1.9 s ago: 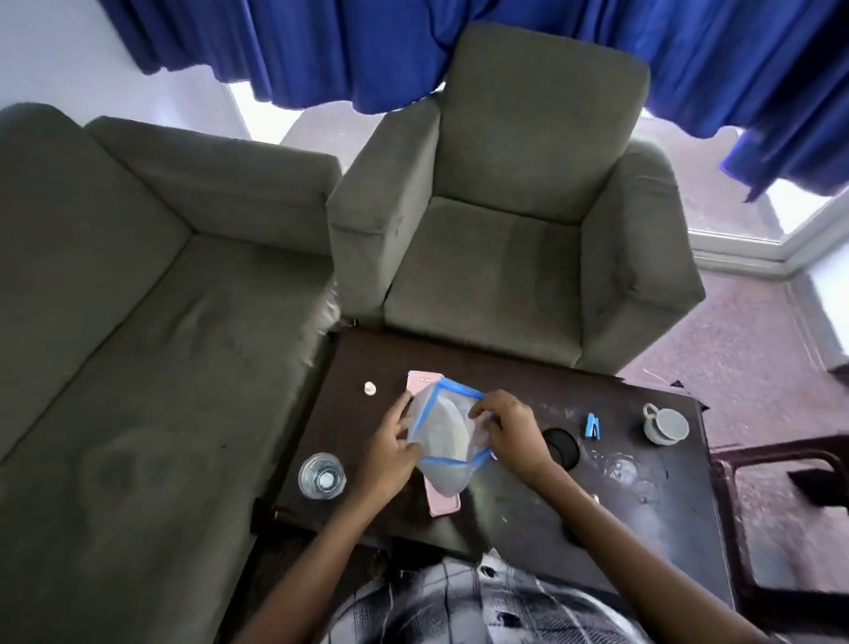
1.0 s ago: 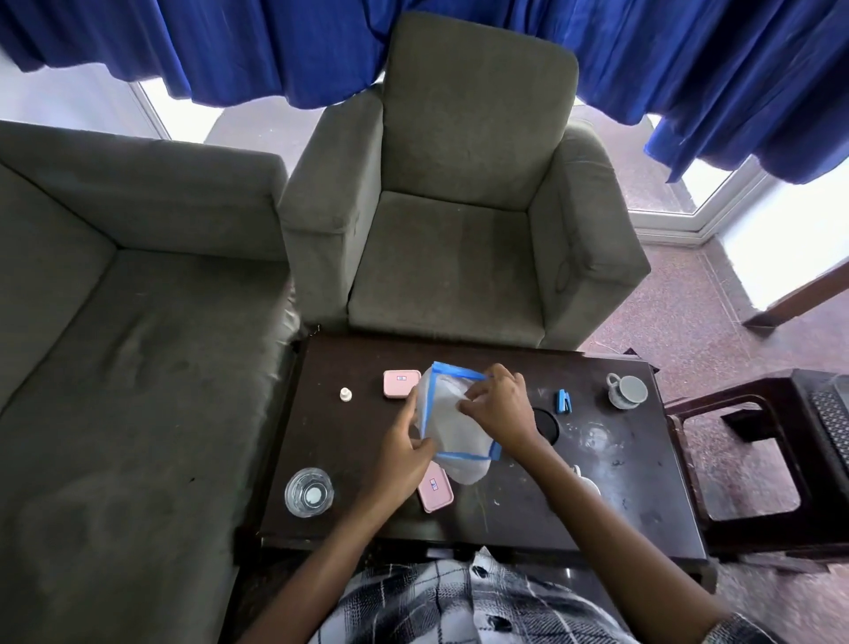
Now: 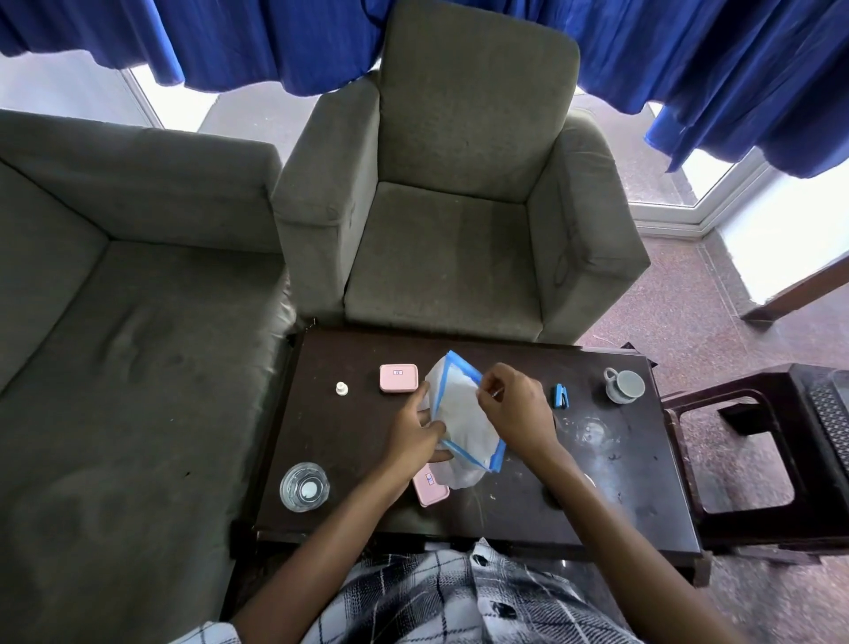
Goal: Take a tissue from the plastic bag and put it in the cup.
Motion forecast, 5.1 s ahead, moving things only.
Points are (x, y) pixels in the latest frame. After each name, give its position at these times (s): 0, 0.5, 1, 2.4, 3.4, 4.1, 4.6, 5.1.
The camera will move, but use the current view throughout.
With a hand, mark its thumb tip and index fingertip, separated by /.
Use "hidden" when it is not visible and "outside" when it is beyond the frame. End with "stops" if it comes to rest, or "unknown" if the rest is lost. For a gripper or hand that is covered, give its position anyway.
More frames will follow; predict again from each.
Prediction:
clear zip bag with blue seal: (459, 422) (455, 426) (462, 429) (361, 428) (368, 424) stops
white tissue: (466, 414) (462, 416) (466, 421) (473, 386) (462, 405) (504, 401) (517, 412) (520, 417)
left hand: (437, 429)/(430, 382) (441, 431)/(438, 378) (443, 433)/(437, 382) (372, 419)/(370, 385) (445, 391)/(448, 385) (486, 406)/(496, 380) (470, 357)/(493, 394) (488, 406)/(504, 392)
right hand: (483, 387)/(484, 391) (483, 407)/(476, 404) (496, 407)/(484, 408) (490, 391)/(486, 372) (490, 452)/(483, 396) (531, 409)/(526, 397) (570, 405)/(552, 405) (552, 425)/(557, 412)

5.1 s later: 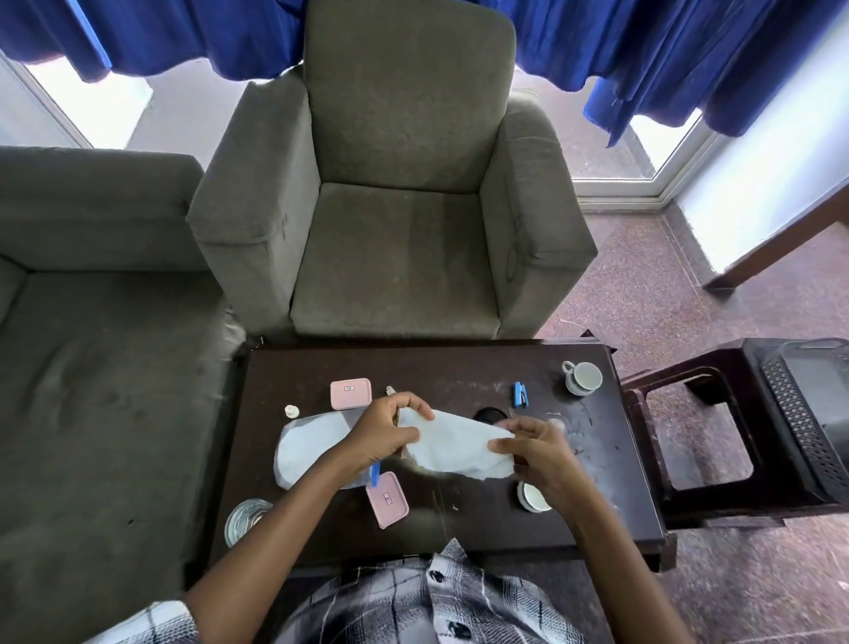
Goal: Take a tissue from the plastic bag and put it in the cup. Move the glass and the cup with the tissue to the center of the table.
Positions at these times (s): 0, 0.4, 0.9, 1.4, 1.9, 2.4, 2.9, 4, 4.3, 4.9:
white tissue: (455, 444) (523, 423) (496, 424) (497, 429) (497, 429) (497, 429) (497, 429) (496, 425) (481, 384) (466, 367)
black cup: (491, 417) (491, 417) (491, 417) (491, 417) (491, 417) (491, 417) (491, 417) (487, 428) (470, 388) (458, 372)
clear drinking glass: (247, 522) (247, 522) (247, 522) (247, 522) (260, 517) (263, 522) (366, 441) (423, 369) stops
left hand: (418, 437)/(432, 421) (435, 418)/(448, 407) (424, 448)/(436, 442) (381, 482)/(389, 477) (263, 522)/(251, 481) (262, 546)/(270, 497) (358, 453)/(375, 414) (426, 386)/(430, 341) (416, 381)/(399, 342) (416, 382)/(400, 350)
right hand: (487, 449)/(492, 435) (561, 428)/(551, 414) (522, 415)/(514, 409) (525, 426)/(536, 422) (358, 530)/(350, 533) (388, 563)/(378, 563) (479, 497)/(479, 492) (494, 447)/(499, 443) (478, 402)/(482, 398) (466, 386)/(472, 382)

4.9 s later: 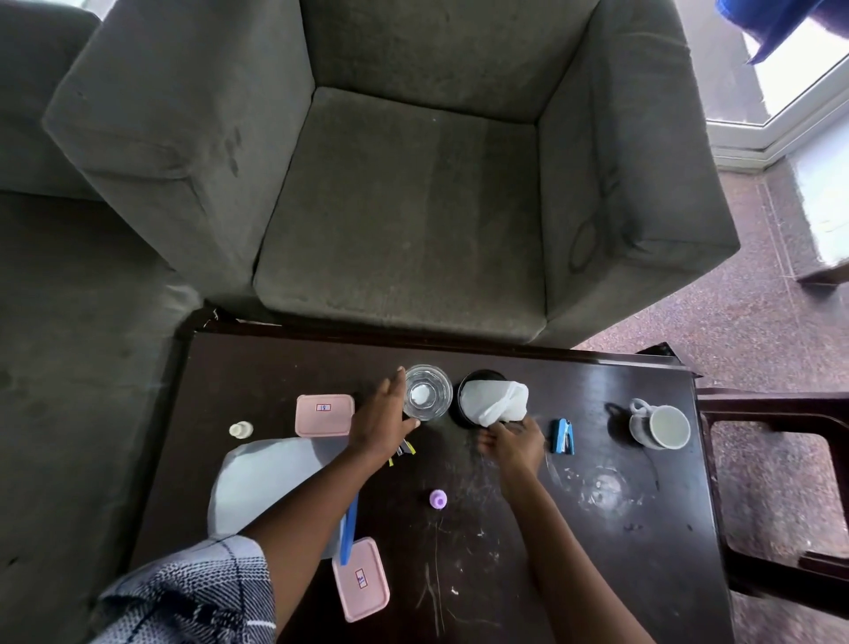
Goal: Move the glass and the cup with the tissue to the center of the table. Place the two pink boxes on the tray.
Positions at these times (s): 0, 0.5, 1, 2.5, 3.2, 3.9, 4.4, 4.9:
pink lidded box: (325, 414) (325, 414) (330, 414) outside outside outside outside outside
pink lidded box: (361, 579) (361, 579) (361, 579) outside outside outside outside outside
left hand: (418, 416)/(400, 363) (418, 420)/(402, 360) (329, 424)/(336, 383) outside outside outside outside outside
right hand: (491, 427)/(499, 421) (487, 429)/(494, 421) (465, 539)/(471, 521) outside outside outside outside outside

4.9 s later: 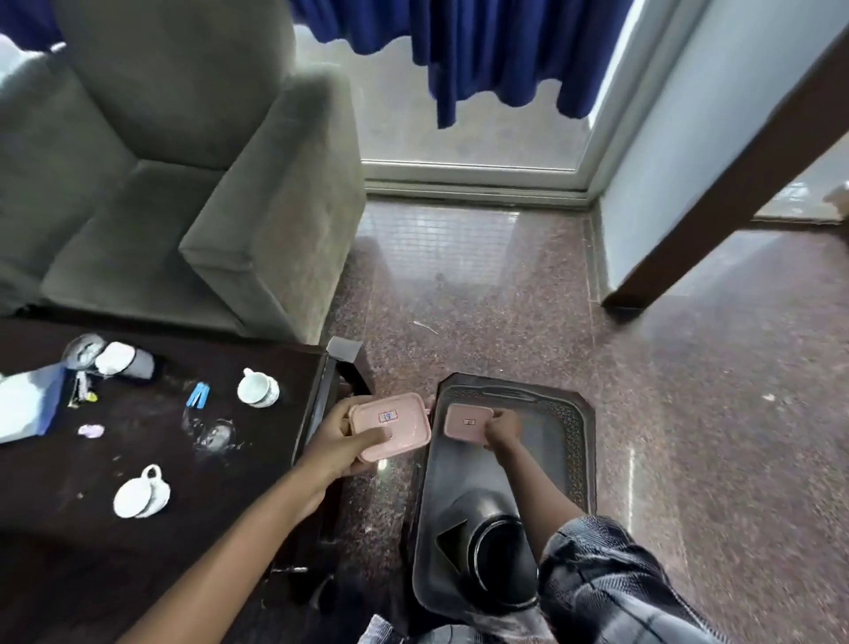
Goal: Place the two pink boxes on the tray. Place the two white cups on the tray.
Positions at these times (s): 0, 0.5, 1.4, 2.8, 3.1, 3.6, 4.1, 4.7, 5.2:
pink lidded box: (390, 425) (398, 439) (466, 458) (458, 456) stops
white cup with handle: (141, 495) (141, 495) (141, 495) (141, 495) (141, 495) (141, 495) (141, 495) (139, 500) (114, 489)
left hand: (388, 432)/(381, 403) (395, 441)/(382, 423) (416, 449)/(422, 443) (389, 479)/(397, 472) (318, 491)/(331, 481) outside outside outside outside
right hand: (487, 428)/(474, 422) (487, 415)/(490, 414) (498, 472)/(496, 466) (488, 446)/(490, 447) (442, 433)/(435, 429) (166, 643)/outside (101, 594)/(76, 611) (128, 506)/(144, 502) (106, 490)/(113, 485)

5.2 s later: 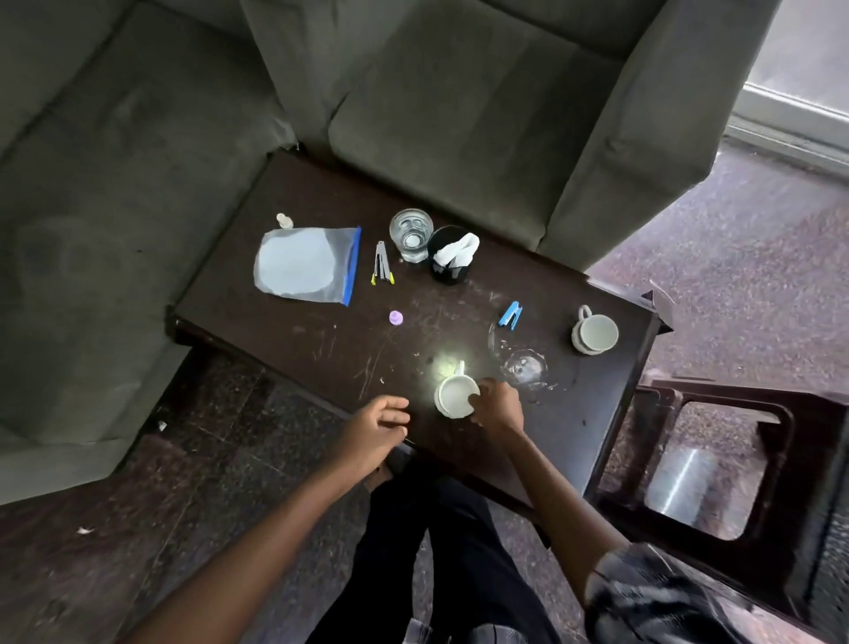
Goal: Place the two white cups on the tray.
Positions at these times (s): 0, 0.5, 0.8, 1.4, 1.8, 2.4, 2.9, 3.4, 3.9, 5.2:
white cup with handle: (458, 396) (467, 360) (470, 356) (463, 369) (507, 435) (716, 638) outside outside outside outside
white cup with handle: (594, 333) (594, 333) (588, 330) (582, 346) (661, 415) outside outside outside outside outside
left hand: (403, 430)/(410, 405) (483, 394)/(464, 332) (491, 384)/(470, 330) (487, 404)/(470, 349) (537, 495)/(514, 418) outside outside outside outside outside
right hand: (475, 402)/(468, 395) (498, 350)/(492, 359) (590, 339)/(585, 308) (578, 354)/(589, 325) (652, 434)/(713, 396) outside outside outside outside outside

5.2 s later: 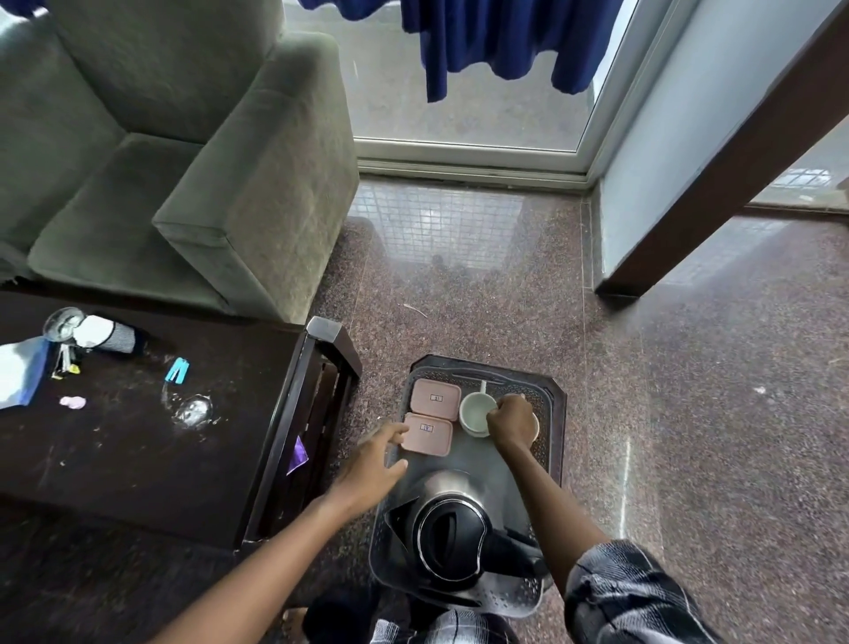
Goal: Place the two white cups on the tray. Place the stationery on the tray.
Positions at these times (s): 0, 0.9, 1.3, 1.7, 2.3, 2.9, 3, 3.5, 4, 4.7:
white and yellow stapler: (65, 361) (65, 361) (65, 361) (65, 361) (65, 361) (65, 361) (65, 356) (27, 374) outside (11, 408)
left hand: (403, 458)/(408, 420) (343, 454)/(354, 441) (110, 558)/(117, 540) outside outside outside outside outside outside outside/(8, 391)
right hand: (496, 415)/(491, 415) (416, 435)/(412, 439) (186, 525)/(158, 542) outside outside outside/(16, 372) (9, 385)/(33, 371) outside outside (142, 381)/(160, 377)

